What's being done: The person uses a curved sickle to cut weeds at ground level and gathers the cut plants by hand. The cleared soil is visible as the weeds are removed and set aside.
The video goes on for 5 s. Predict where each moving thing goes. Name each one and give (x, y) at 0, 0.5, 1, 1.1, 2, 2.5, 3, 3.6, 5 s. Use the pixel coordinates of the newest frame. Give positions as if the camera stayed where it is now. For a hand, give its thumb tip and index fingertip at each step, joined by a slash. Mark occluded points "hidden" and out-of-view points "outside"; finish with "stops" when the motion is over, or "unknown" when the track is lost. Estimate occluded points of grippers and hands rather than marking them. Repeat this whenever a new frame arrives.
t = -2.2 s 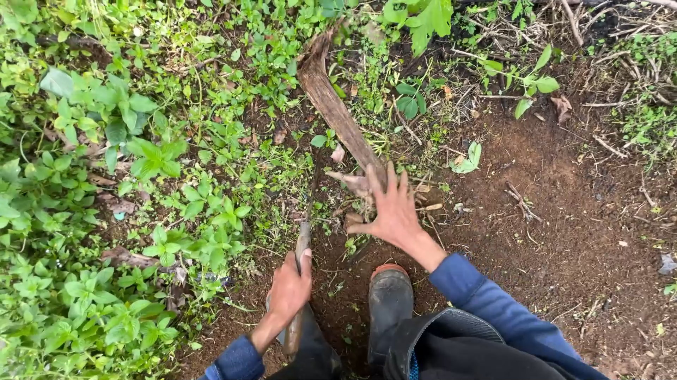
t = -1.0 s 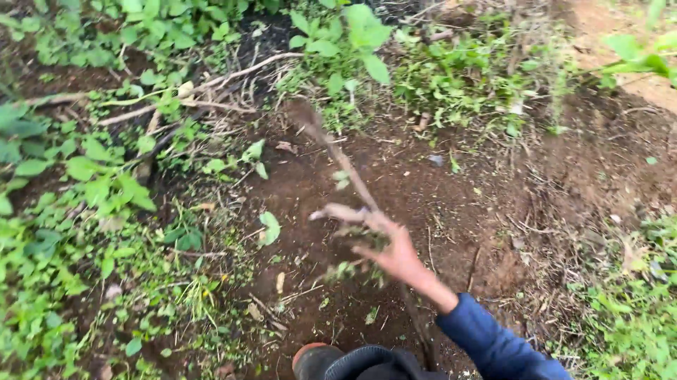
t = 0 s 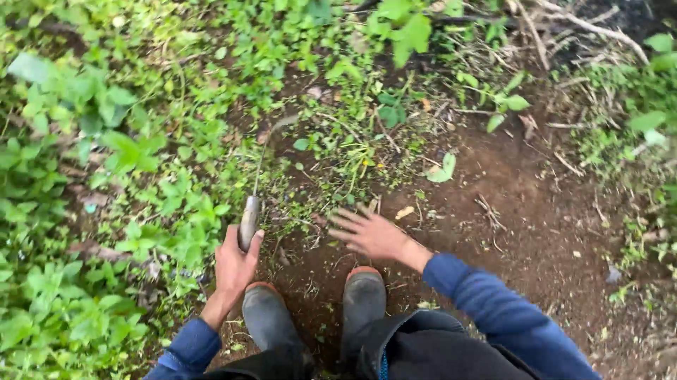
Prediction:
curved sickle with wooden handle: (252, 203) (184, 253) (146, 320) (133, 326) (277, 253) (425, 260) (400, 258) (406, 267) (403, 235)
left hand: (261, 234)/(250, 240) (205, 280)/(194, 288) (177, 349)/(165, 351) (179, 355)/(160, 353) (287, 311)/(271, 275) (249, 242)/(254, 225) (274, 292)/(283, 302) (257, 276)/(244, 285) (253, 264)/(251, 264)
right hand: (345, 250)/(327, 230) (287, 275)/(261, 273) (260, 303)/(232, 300) (257, 287)/(236, 284) (275, 274)/(269, 265) (422, 280)/(424, 289) (396, 281)/(408, 282) (406, 283)/(412, 289) (403, 251)/(407, 252)

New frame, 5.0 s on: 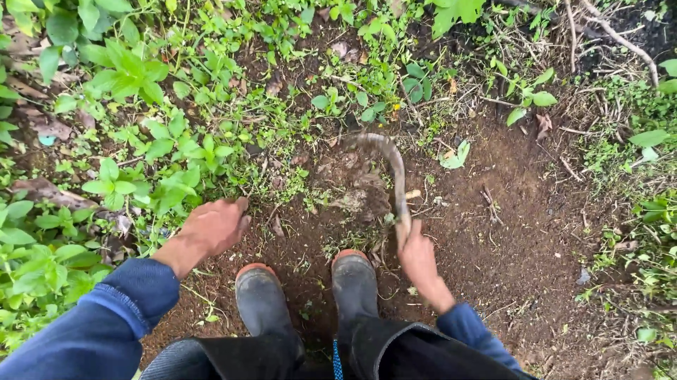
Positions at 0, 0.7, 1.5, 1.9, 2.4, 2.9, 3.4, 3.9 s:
curved sickle with wooden handle: (402, 211) (398, 247) (412, 170) (403, 236) (439, 154) (445, 159) (419, 168) (400, 232)
clump of weeds with a yellow flower: (383, 103) (383, 103) (380, 73) (356, 160) (354, 138) (354, 138) (354, 138) (337, 180)
left hand: (244, 220)/(242, 221) (239, 222)/(239, 212) (241, 213)/(233, 217) (234, 232)/(231, 228) (227, 223)/(225, 232) (224, 228)/(222, 222) (218, 227)/(219, 242) (225, 227)/(221, 231)
right hand: (401, 227)/(403, 228) (394, 269)/(405, 270) (407, 185)/(408, 191) (405, 258)/(415, 260) (431, 167)/(431, 173) (441, 168)/(438, 175) (416, 181)/(415, 186) (399, 253)/(405, 256)

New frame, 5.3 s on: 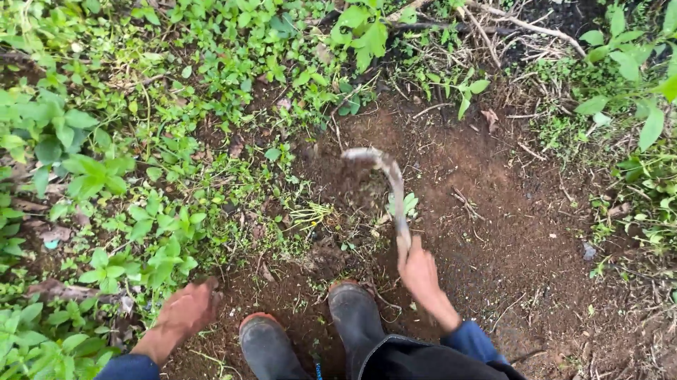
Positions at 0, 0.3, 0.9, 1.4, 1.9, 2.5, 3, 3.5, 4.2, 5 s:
curved sickle with wooden handle: (402, 224) (355, 159) (349, 155) (355, 189) (358, 208) (357, 220) (417, 201) (430, 221) (442, 225) (395, 189)
clump of weeds with a yellow flower: (311, 216) (311, 216) (311, 216) (311, 216) (311, 216) (311, 216) (311, 216) (330, 254) (326, 265) (281, 307)
left hand: (216, 297)/(217, 291) (219, 295)/(221, 288) (217, 299)/(214, 303) (217, 302)/(212, 310) (197, 309)/(210, 288) (220, 265)/(222, 274) (327, 155)/(319, 122) (327, 243)/(324, 218) (334, 244)/(327, 222) (285, 270)/(270, 284)
right hand: (402, 242)/(403, 242) (354, 171)/(357, 174) (347, 163)/(352, 170) (363, 206)/(368, 210) (363, 226)/(370, 231) (366, 239)/(372, 232) (419, 222)/(415, 232) (431, 241)/(424, 250) (440, 246)/(433, 256) (399, 205)/(401, 221)

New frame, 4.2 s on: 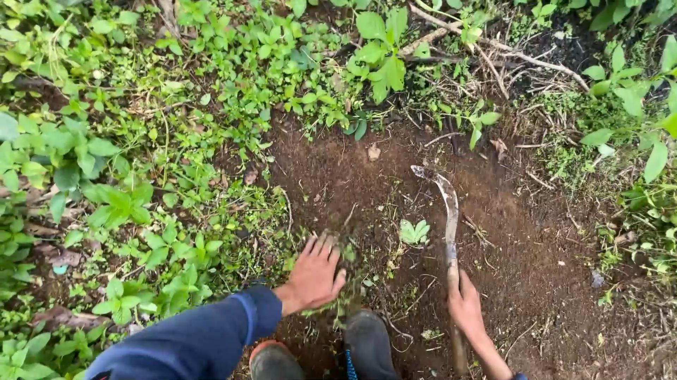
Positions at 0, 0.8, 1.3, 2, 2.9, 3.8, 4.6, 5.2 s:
curved sickle with wooden handle: (452, 253) (407, 219) (443, 234) (416, 218) (397, 226) (427, 259) (405, 243) (361, 222)
clump of weeds with a yellow flower: (338, 296) (291, 339) stops
left hand: (346, 272)/(338, 248) (296, 299)/(280, 312) (407, 220)/(394, 184) (325, 206)/(310, 179) (332, 295)/(331, 275) (347, 275)/(335, 280) (314, 218)/(312, 189) (297, 275)/(286, 250)
right hand: (450, 276)/(443, 284) (412, 235)/(412, 250) (443, 256)/(440, 272) (417, 237)/(420, 256) (402, 247)/(402, 248) (428, 279)/(430, 284) (410, 267)/(412, 272) (365, 247)/(370, 249)

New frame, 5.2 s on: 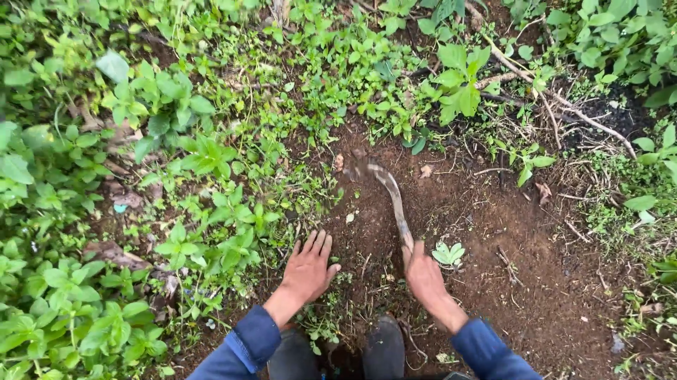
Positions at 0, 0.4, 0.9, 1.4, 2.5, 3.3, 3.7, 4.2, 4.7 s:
curved sickle with wooden handle: (404, 230) (403, 229) (368, 227) (376, 219) (342, 226) (311, 249) (336, 256) (267, 282) (260, 290)
clump of weeds with a yellow flower: (320, 320) (320, 320) (320, 320) (320, 320) hidden (348, 288) (348, 294) (349, 274) (364, 239)
left hand: (340, 265)/(330, 240) (335, 267)/(327, 241) (329, 285)/(320, 260) (319, 294)/(312, 266) (346, 275)/(337, 254) (297, 276)/(303, 250) (326, 276)/(321, 273) (262, 313)/(259, 283) (255, 322)/(249, 317)
right hand: (404, 254)/(407, 258) (404, 248)/(407, 248) (372, 245)/(373, 253) (382, 235)/(380, 245) (342, 252)/(339, 240) (351, 308)/(351, 268) (351, 315)/(342, 281) (355, 295)/(351, 255) (339, 282)/(329, 259)

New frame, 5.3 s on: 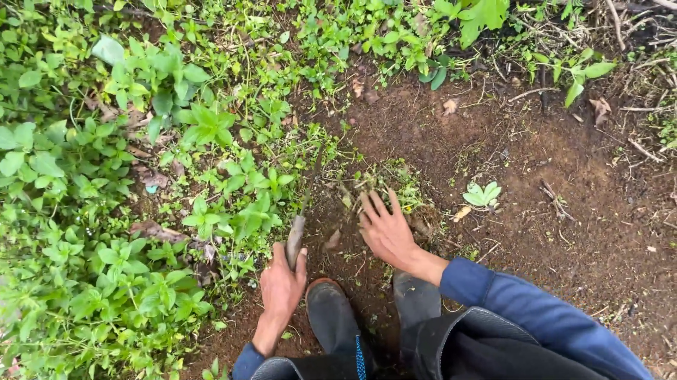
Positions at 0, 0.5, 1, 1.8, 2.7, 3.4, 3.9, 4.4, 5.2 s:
curved sickle with wooden handle: (299, 221) (342, 243) (345, 239) (310, 246) (332, 195) (319, 166) (349, 147) (354, 146) (324, 161)
clump of weeds with a yellow flower: (397, 188) (418, 189) (411, 173) (411, 173) (411, 173) (411, 173) (411, 173) (411, 173) (399, 185)
left hand: (300, 254)/(294, 255) (336, 274)/(328, 264) (339, 269)/(337, 244) (307, 276)/(303, 275) (328, 229)/(320, 230) (301, 200)/(293, 191) (333, 176)/(322, 170) (333, 165)/(324, 167) (313, 179)/(299, 177)
right hand: (359, 229)/(362, 212) (385, 228)/(387, 213) (431, 257)/(451, 240) (440, 279)/(447, 269) (471, 265)/(494, 251) (473, 164)/(475, 146) (470, 154)/(463, 144) (538, 147)/(537, 145) (417, 226)/(387, 177)

